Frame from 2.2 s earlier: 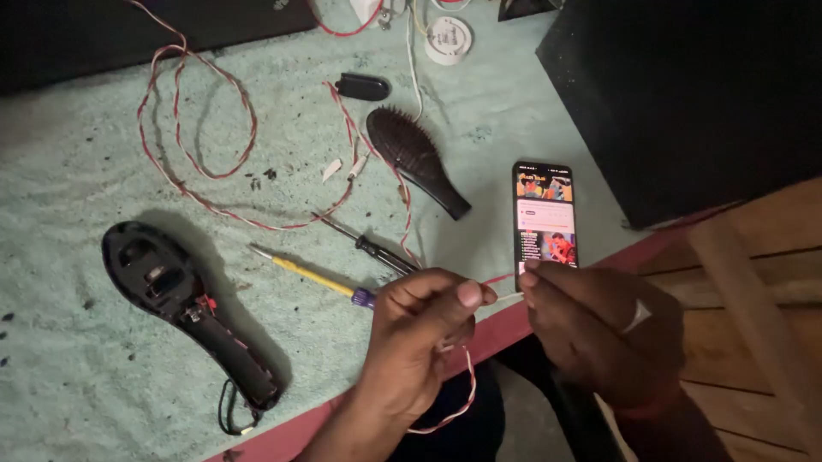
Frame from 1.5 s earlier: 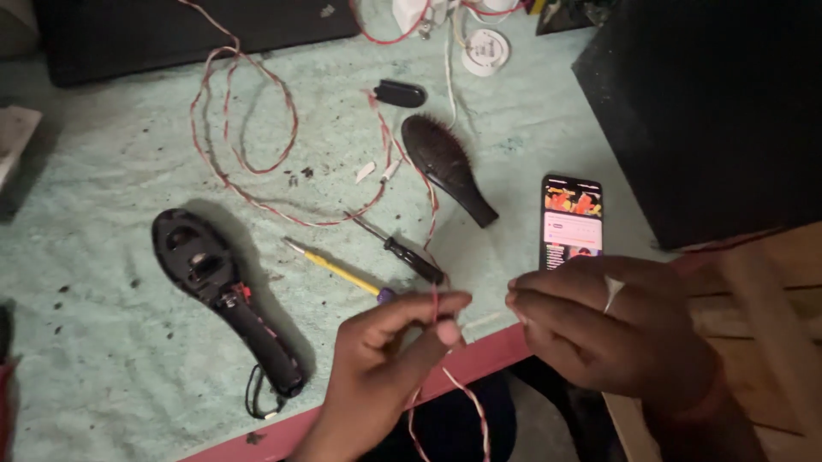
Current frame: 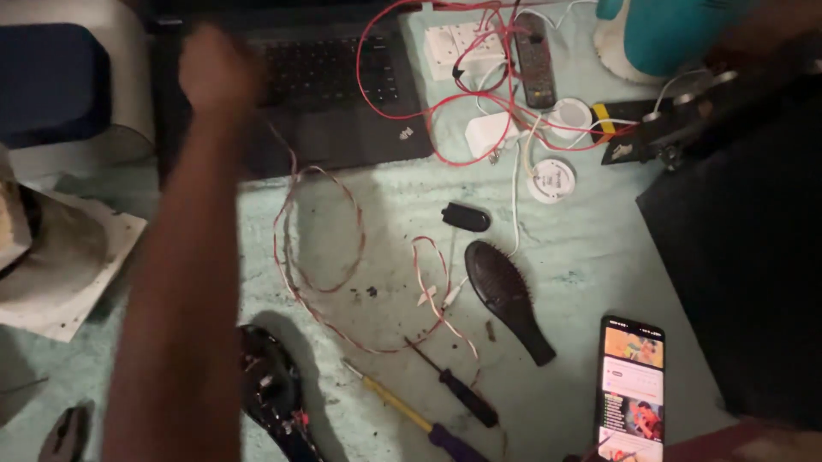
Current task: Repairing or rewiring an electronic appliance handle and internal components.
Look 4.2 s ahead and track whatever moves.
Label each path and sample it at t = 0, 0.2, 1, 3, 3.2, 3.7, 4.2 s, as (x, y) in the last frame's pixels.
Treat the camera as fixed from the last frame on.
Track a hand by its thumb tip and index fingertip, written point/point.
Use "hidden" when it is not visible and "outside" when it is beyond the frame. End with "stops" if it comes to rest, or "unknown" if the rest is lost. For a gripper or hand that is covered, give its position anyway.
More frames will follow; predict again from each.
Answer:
red and white twisted wire: (360, 346) (355, 346) (392, 437) (379, 409) (379, 375) (344, 344) (365, 294)
left hand: (256, 56)/(234, 51) (288, 75)/(276, 84) outside (234, 197)/(230, 172) (293, 235)/(285, 217) (137, 103)/(141, 104) (259, 139)/(252, 135)

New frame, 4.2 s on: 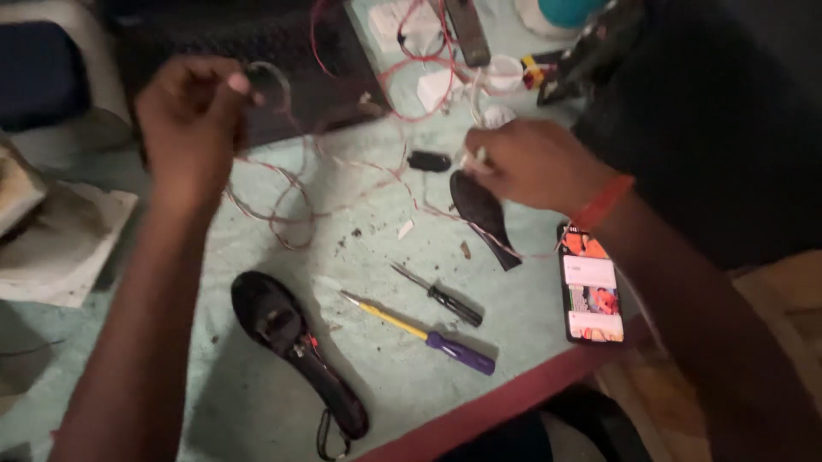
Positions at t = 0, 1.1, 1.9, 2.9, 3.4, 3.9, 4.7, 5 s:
red and white twisted wire: (340, 209) (375, 196) (372, 200) (378, 197) (370, 207) (392, 220) (397, 204) (401, 201)
white charger adapter: (438, 89) (438, 89) (456, 66) (462, 0) (422, 4) stops
left hand: (239, 78)/(233, 77) (352, 162)/(355, 152) (356, 139)/(359, 134) (365, 141)/(365, 134) (370, 96)/(365, 91) (413, 66)/(404, 21) (424, 18)/(418, 16) (418, 17)/(416, 15)
right hand: (483, 174)/(485, 162) (485, 94)/(478, 92) (476, 100)/(477, 63) (462, 68)/(481, 34) (479, 72)/(483, 55) (489, 7)/(479, 3) (466, 106)/(473, 78) (468, 110)/(459, 94)

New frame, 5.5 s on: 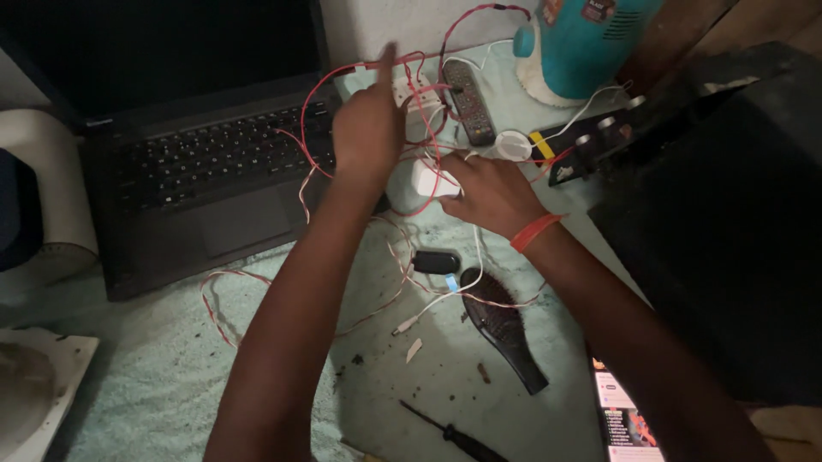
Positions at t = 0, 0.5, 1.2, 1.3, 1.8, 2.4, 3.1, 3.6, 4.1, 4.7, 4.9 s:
red and white twisted wire: (389, 302) (386, 306) (390, 322) (391, 322) (392, 323) (392, 324) (388, 338) (380, 337) stops
white charger adapter: (435, 178) (458, 130) (439, 83) (435, 79) (435, 71) (425, 62) (415, 72) (417, 65) (418, 62) stops
left hand: (397, 107)/(395, 66) (400, 112)/(412, 78) (408, 110)/(417, 77) (409, 109)/(417, 79) (410, 105)/(416, 84) (409, 102)/(414, 83) (407, 94)/(415, 76) (405, 89)/(413, 69) (402, 87)/(410, 67) (405, 106)/(408, 66) (405, 99)/(407, 66)
right hand: (446, 203)/(445, 165) (464, 138)/(473, 120) (434, 103)/(454, 82) (430, 103)/(448, 81) (430, 94)/(442, 85) (433, 93)/(430, 72) (426, 98)/(432, 81) (435, 84)/(442, 62) (437, 87)/(438, 67) (425, 75)/(433, 69) (420, 76)/(428, 65)

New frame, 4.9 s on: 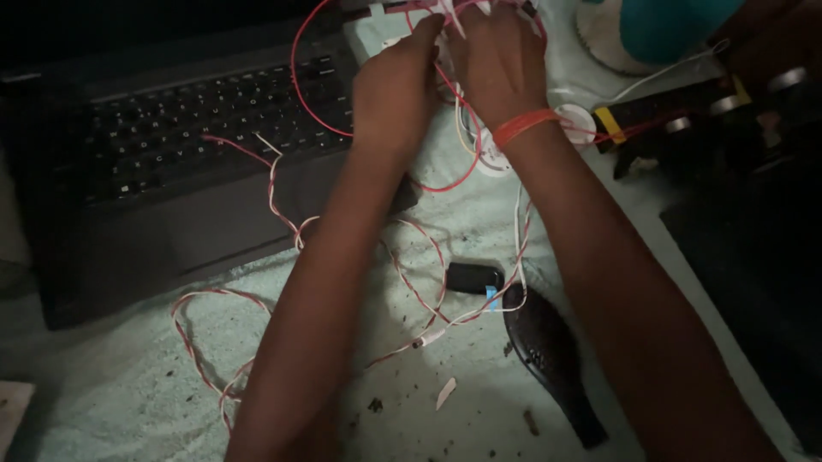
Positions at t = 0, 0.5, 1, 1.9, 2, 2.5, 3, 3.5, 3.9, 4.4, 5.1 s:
red and white twisted wire: (401, 349) (400, 354) (400, 358) (426, 291) (423, 288) (377, 401) outside (279, 438) (283, 381) (368, 432) (297, 386)
white charger adapter: (459, 9) hidden hidden (463, 45) (465, 38) (540, 347) (540, 347) hidden hidden hidden hidden
white charging cable with blue tag: (521, 272) (523, 273) (524, 274) (510, 258) (507, 255) (529, 327) (529, 327) (439, 346) (452, 392) outside (387, 408)
left hand: (433, 62)/(437, 17) (423, 61)/(428, 21) (425, 59)/(427, 47) (410, 87)/(413, 5) (406, 89)/(402, 2) (234, 179)/(180, 74) (295, 415)/(303, 381) (385, 350)/(388, 340) (397, 407)/(391, 391) outside outside/(459, 445)

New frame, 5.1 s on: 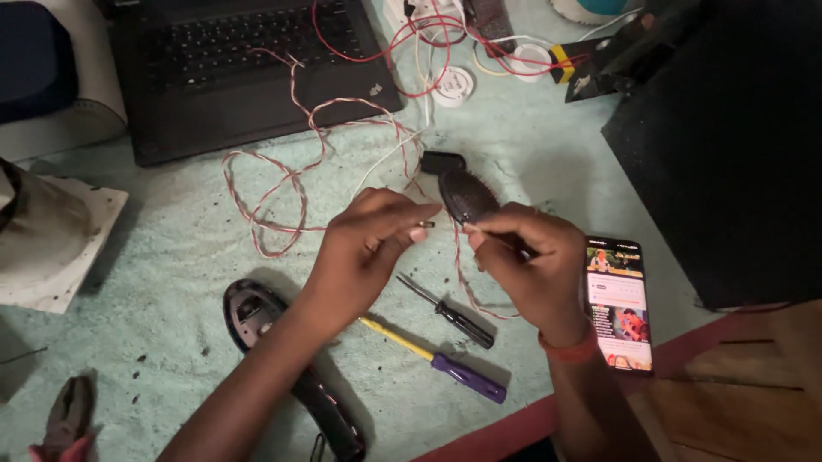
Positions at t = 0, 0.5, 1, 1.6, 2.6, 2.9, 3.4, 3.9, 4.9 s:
red and white twisted wire: (319, 160) (314, 164) (314, 164) (314, 166) (301, 170) (301, 171) (300, 175) (301, 178) (378, 202)
white charging cable with blue tag: (385, 157) (376, 158) (370, 151) (371, 153) (389, 159) (385, 161) (385, 161) (387, 164) (340, 111)
left hand: (419, 238)/(435, 210) (422, 240)/(430, 216) (427, 247)/(430, 212) (428, 247)/(409, 164) (416, 229)/(421, 212) (416, 230)/(419, 215) (411, 235)/(414, 228) (417, 243)/(421, 236) (340, 51)/(334, 55)
right hand: (475, 234)/(475, 224) (472, 242)/(470, 234) (467, 243)/(461, 229) (448, 234)/(448, 230) (439, 237)/(436, 226) (435, 235)/(434, 224) (434, 246)/(431, 234) (432, 244)/(434, 229) (555, 278)/(549, 273)

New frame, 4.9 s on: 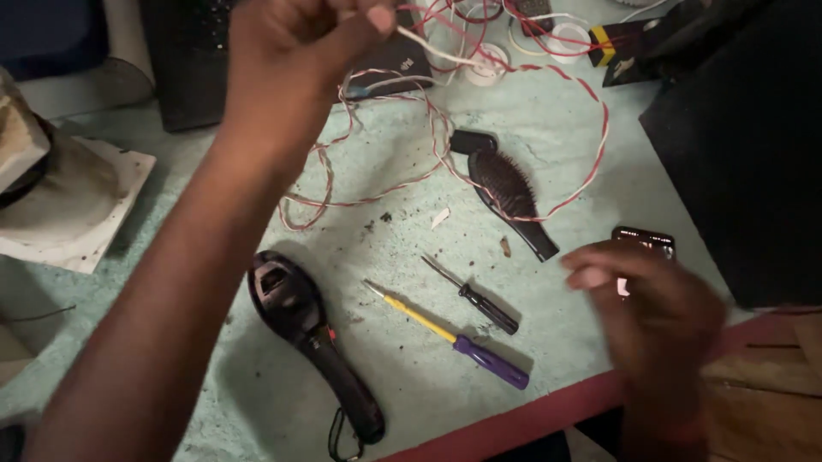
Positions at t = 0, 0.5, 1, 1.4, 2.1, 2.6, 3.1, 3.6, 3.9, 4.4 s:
red and white twisted wire: (411, 182) (370, 208) (339, 227) (367, 145) (337, 212) (356, 213) (359, 211) (355, 213) stops
white charging cable with blue tag: (379, 86) (366, 89) (356, 91) (349, 93) (326, 117) (337, 123) (338, 122) (338, 121) (336, 122) (322, 130)
right hand: (587, 269)/(581, 263) (345, 187)/(335, 172) (270, 102)/(258, 74) (308, 223)/(284, 229) (361, 416)/(343, 404) (374, 428)/(334, 368) (374, 427)/(347, 341) (355, 390)/(334, 320) (362, 415)/(356, 398) (416, 433)/(378, 425)

